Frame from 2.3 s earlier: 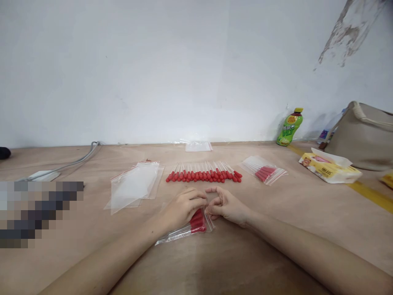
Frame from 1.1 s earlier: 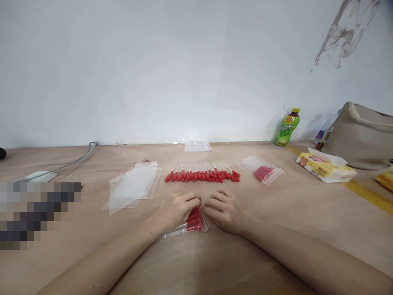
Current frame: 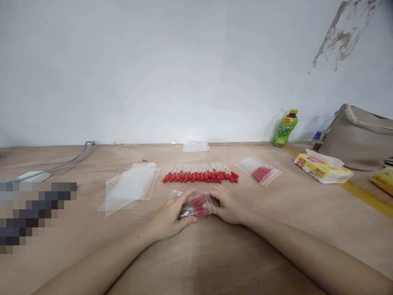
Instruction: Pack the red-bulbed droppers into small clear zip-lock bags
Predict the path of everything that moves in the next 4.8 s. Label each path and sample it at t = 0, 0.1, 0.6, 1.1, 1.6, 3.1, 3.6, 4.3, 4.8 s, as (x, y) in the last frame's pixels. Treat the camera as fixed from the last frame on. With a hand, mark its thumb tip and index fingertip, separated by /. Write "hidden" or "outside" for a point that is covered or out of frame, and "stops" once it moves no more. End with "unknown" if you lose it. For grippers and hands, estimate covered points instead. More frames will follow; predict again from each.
bunch of red-bulbed droppers: hidden hidden (203, 202) (238, 153) (228, 168) hidden hidden hidden hidden
bunch of red-bulbed droppers: hidden hidden hidden (198, 206) (198, 207) (204, 206) (212, 198) (227, 168) (229, 170)
right hand: (205, 205)/(207, 202) (205, 205)/(206, 202) (209, 202)/(200, 202) (245, 156)/(244, 151) (234, 173)/(227, 169) (207, 212)/(209, 208) (218, 203)/(213, 199) (226, 170)/(224, 167) (227, 171)/(223, 166)

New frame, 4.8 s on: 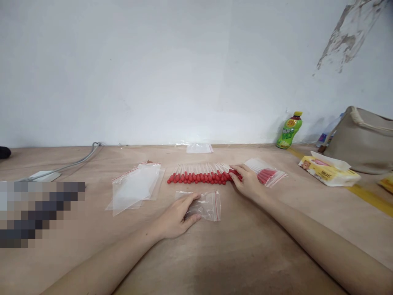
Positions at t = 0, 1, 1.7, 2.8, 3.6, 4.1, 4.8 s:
clear zip-lock bag: (201, 206) (200, 210) (194, 197) (132, 185) stops
clear zip-lock bag: (266, 173) (266, 173) (259, 171) (197, 222) stops
left hand: (199, 215)/(202, 195) (194, 205)/(198, 194) (179, 187)/(178, 187) (176, 198)/(180, 195) (204, 209)/(213, 198) (204, 209)/(218, 208) (207, 212)/(208, 216)
right hand: (232, 173)/(227, 168) (220, 225)/(213, 223) (267, 168)/(271, 173) (197, 203)/(200, 198) (216, 212)/(217, 212) (217, 211)/(218, 216) (214, 211)/(215, 217)

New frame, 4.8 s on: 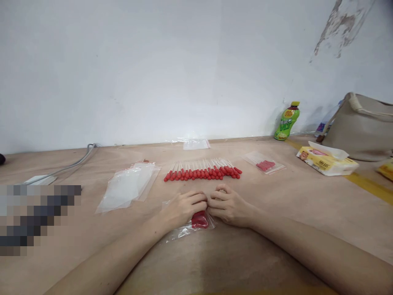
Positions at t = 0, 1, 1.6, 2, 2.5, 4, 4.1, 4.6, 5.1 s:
clear zip-lock bag: (193, 221) (194, 208) (196, 205) (196, 204) (194, 203) (194, 204) (195, 204) (195, 205) (197, 208)
bunch of red-bulbed droppers: hidden (198, 205) (214, 192) (225, 155) (206, 166) hidden hidden hidden hidden
bunch of red-bulbed droppers: hidden hidden (195, 211) (196, 210) (195, 211) (201, 201) (205, 195) (214, 151) (207, 166)
left hand: (204, 208)/(205, 212) (195, 219)/(195, 190) (195, 214)/(194, 189) (196, 214)/(195, 189) (195, 214)/(195, 190) (195, 214)/(195, 191) (195, 215)/(195, 192) (196, 220)/(199, 192) (196, 221)/(202, 198)
right hand: (211, 207)/(213, 213) (201, 214)/(202, 205) (217, 193)/(216, 186) (227, 158)/(224, 151) (202, 173)/(199, 166) (207, 205)/(200, 204) (208, 200)/(202, 196) (220, 151)/(215, 145) (202, 162)/(202, 162)

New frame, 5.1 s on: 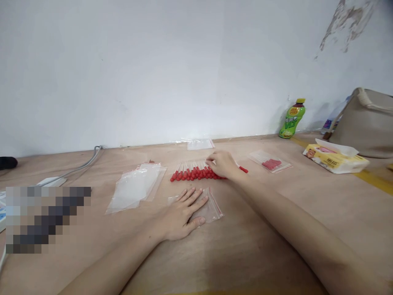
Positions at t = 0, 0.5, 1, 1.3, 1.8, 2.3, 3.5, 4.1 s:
clear zip-lock bag: (204, 207) (204, 208) (202, 208) (203, 206) (186, 213) (130, 187) (127, 200) (127, 200)
clear zip-lock bag: (270, 162) (270, 162) (270, 162) (270, 162) (263, 160) (266, 146) (205, 212) (204, 210)
right hand: (207, 161)/(207, 162) (214, 165)/(218, 166) (209, 207)/(201, 196) (228, 188)/(225, 191) (262, 164)/(267, 163) (267, 149)/(268, 151) (219, 201)/(215, 203) (215, 216)/(209, 180)

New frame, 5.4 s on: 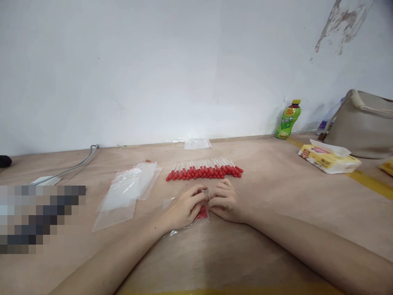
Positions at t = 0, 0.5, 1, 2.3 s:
clear zip-lock bag: (195, 215) (195, 214) (189, 212) (195, 204)
left hand: (201, 202)/(209, 206) (202, 205)/(201, 210) (194, 196)/(199, 198) (195, 216)/(195, 192)
right hand: (209, 204)/(209, 209) (212, 201)/(211, 209) (212, 202)/(206, 206) (206, 198)/(204, 198)

